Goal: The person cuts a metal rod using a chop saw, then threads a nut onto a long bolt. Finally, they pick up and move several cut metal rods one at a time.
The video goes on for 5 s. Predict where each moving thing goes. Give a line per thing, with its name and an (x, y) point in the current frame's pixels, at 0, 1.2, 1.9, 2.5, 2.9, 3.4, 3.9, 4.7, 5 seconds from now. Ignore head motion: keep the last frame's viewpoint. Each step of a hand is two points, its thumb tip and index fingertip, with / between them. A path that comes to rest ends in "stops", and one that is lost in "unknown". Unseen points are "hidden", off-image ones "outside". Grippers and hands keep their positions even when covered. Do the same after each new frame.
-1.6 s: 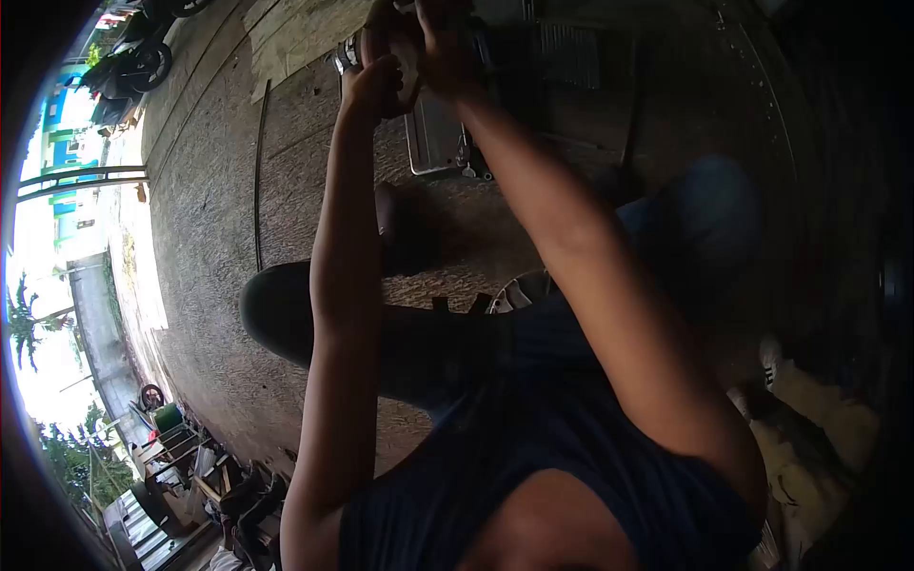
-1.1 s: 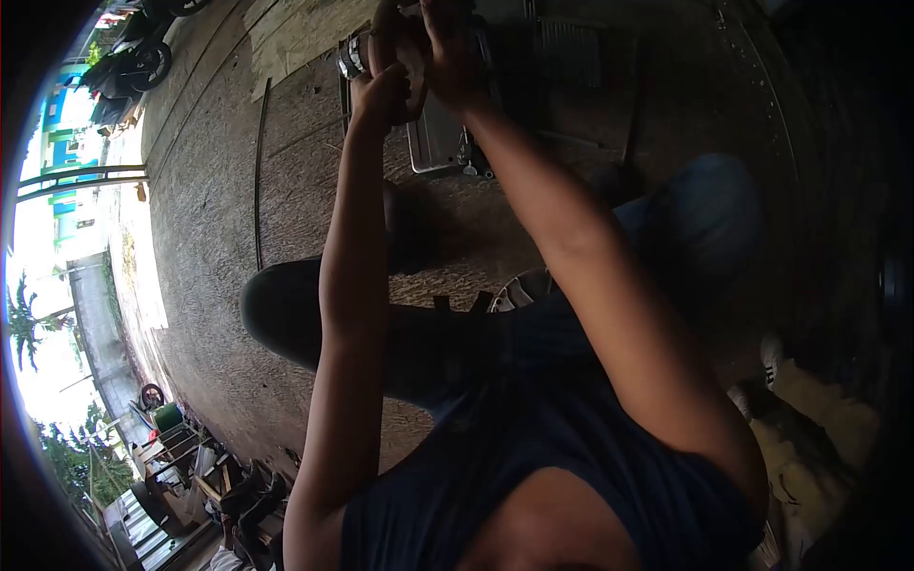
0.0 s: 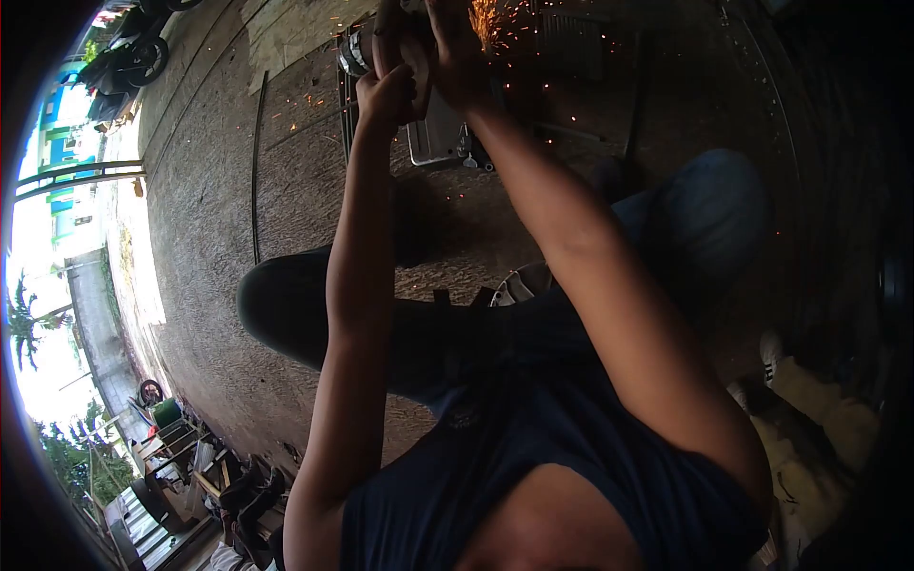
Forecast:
left hand: (409, 69)/(406, 75) (409, 69)/(408, 76) (409, 70)/(409, 78) (411, 73)/(409, 78) (412, 74)/(410, 79) (412, 76)/(409, 80) (413, 76)/(410, 82) (417, 89)/(416, 94) (420, 92)/(417, 94)
right hand: (429, 45)/(442, 6) (425, 43)/outside (424, 45)/outside (420, 44)/outside (418, 44)/outside (424, 42)/outside (426, 41)/outside (446, 53)/(442, 10) (449, 59)/(444, 20)

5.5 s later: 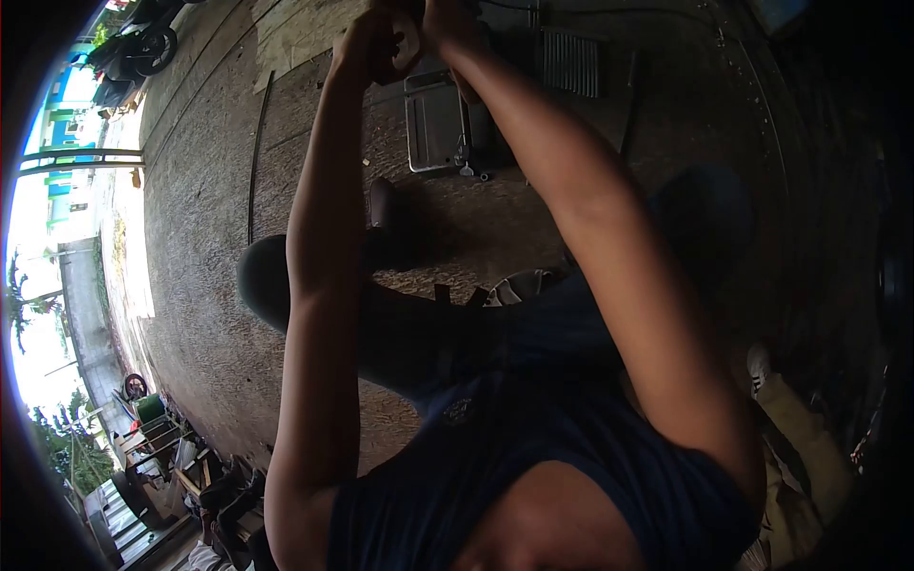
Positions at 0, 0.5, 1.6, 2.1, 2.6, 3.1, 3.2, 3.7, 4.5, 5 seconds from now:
red chop saw: (417, 31) hidden (440, 1) (445, 11) stops
short metal rod: hidden hidden (529, 81) (528, 84) (526, 76) (515, 69) (511, 65) (503, 57) stops

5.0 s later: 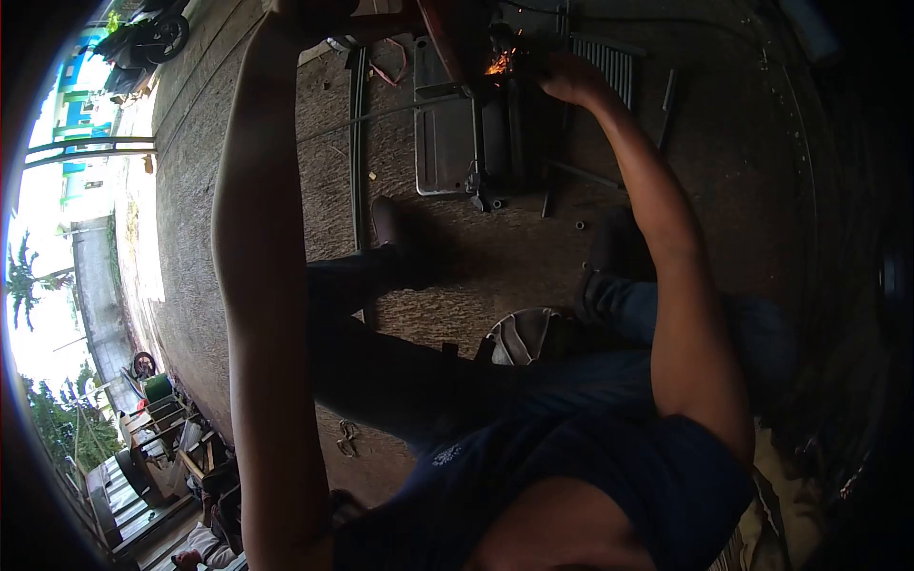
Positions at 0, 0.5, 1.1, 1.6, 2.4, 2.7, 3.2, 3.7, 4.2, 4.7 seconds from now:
short metal rod: (526, 74) (530, 78) (547, 76) (530, 72) (520, 71) (525, 82) (521, 89) (523, 95) (521, 96) (515, 100)
left hand: outside outside outside outside outside outside outside (400, 14)/outside (412, 18)/outside (421, 21)/outside
right hand: (533, 71)/(534, 70) (531, 79)/(542, 81) (553, 82)/(554, 83) (527, 71)/(535, 70) (522, 72)/(528, 74) (522, 82)/(529, 84) (521, 96)/(521, 76) (520, 100)/(520, 94) (521, 99)/(520, 91) (515, 106)/(517, 93)

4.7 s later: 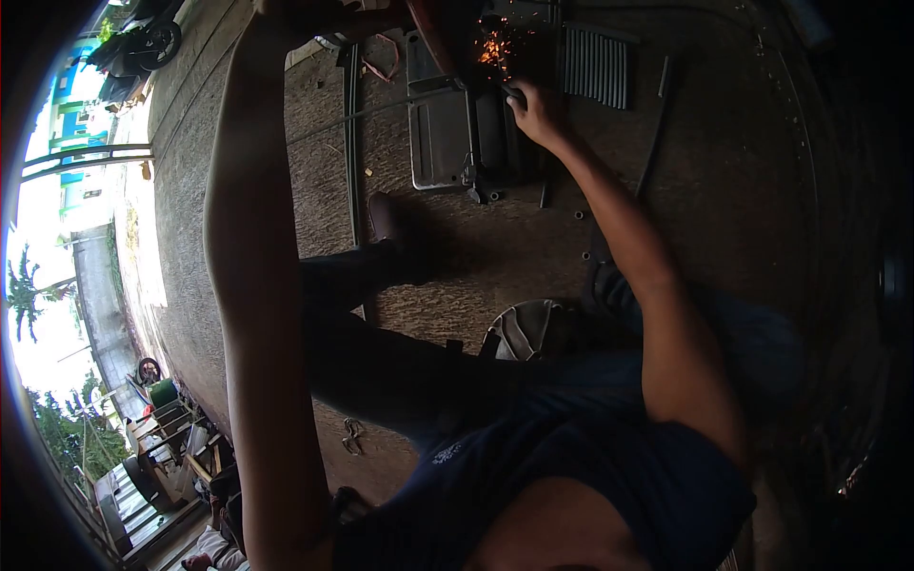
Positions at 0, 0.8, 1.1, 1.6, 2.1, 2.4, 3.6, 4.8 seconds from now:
right hand: (509, 96)/(510, 83) (525, 97)/(526, 103) (524, 98)/(528, 92) (511, 99)/(515, 92) (512, 97)/(518, 103) (515, 98)/(511, 88) (514, 99)/(512, 101) (516, 96)/(515, 85)

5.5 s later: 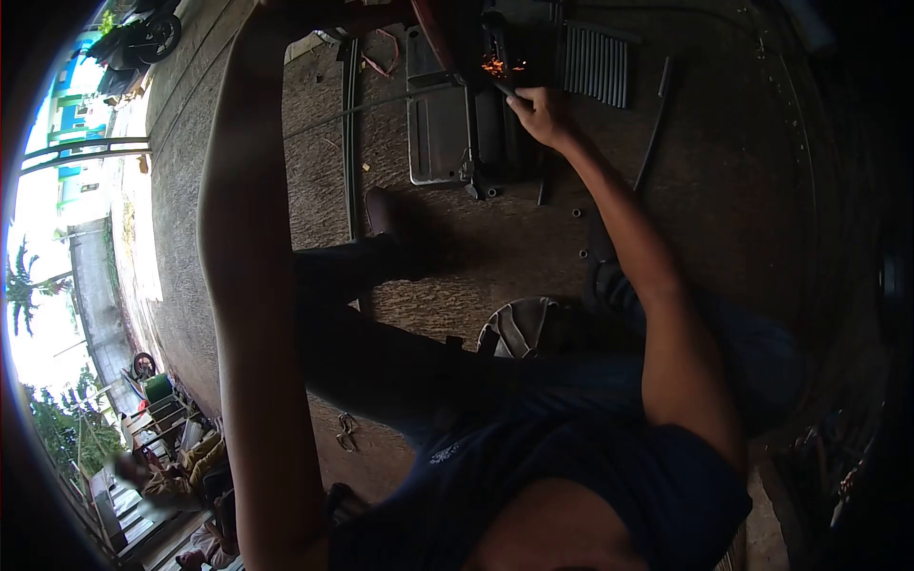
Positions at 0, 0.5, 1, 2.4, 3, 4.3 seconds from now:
short metal rod: (508, 91) (512, 87) (517, 80) (513, 88) (512, 93) (512, 68)
right hand: (511, 95)/(516, 99) (513, 93)/(515, 92) (519, 91)/(512, 82) (511, 91)/(514, 84) (513, 102)/(509, 93) (520, 65)/(515, 59)

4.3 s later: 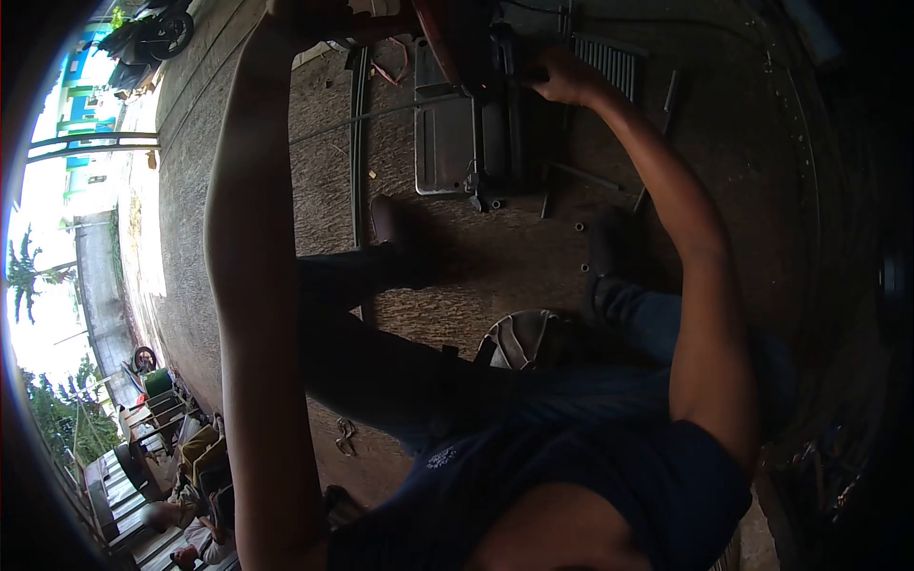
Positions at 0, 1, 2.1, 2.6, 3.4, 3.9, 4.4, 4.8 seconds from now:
short metal rod: (518, 81) (507, 87) (544, 80) (528, 71) (521, 73) (521, 75) (521, 72) (507, 94)
right hand: (526, 78)/(521, 72) (532, 95)/(528, 87) (566, 93)/(554, 82) (524, 68)/(527, 63) (522, 69)/(522, 64) (521, 72)/(522, 65) (521, 71)/(525, 67) (526, 97)/(522, 92)

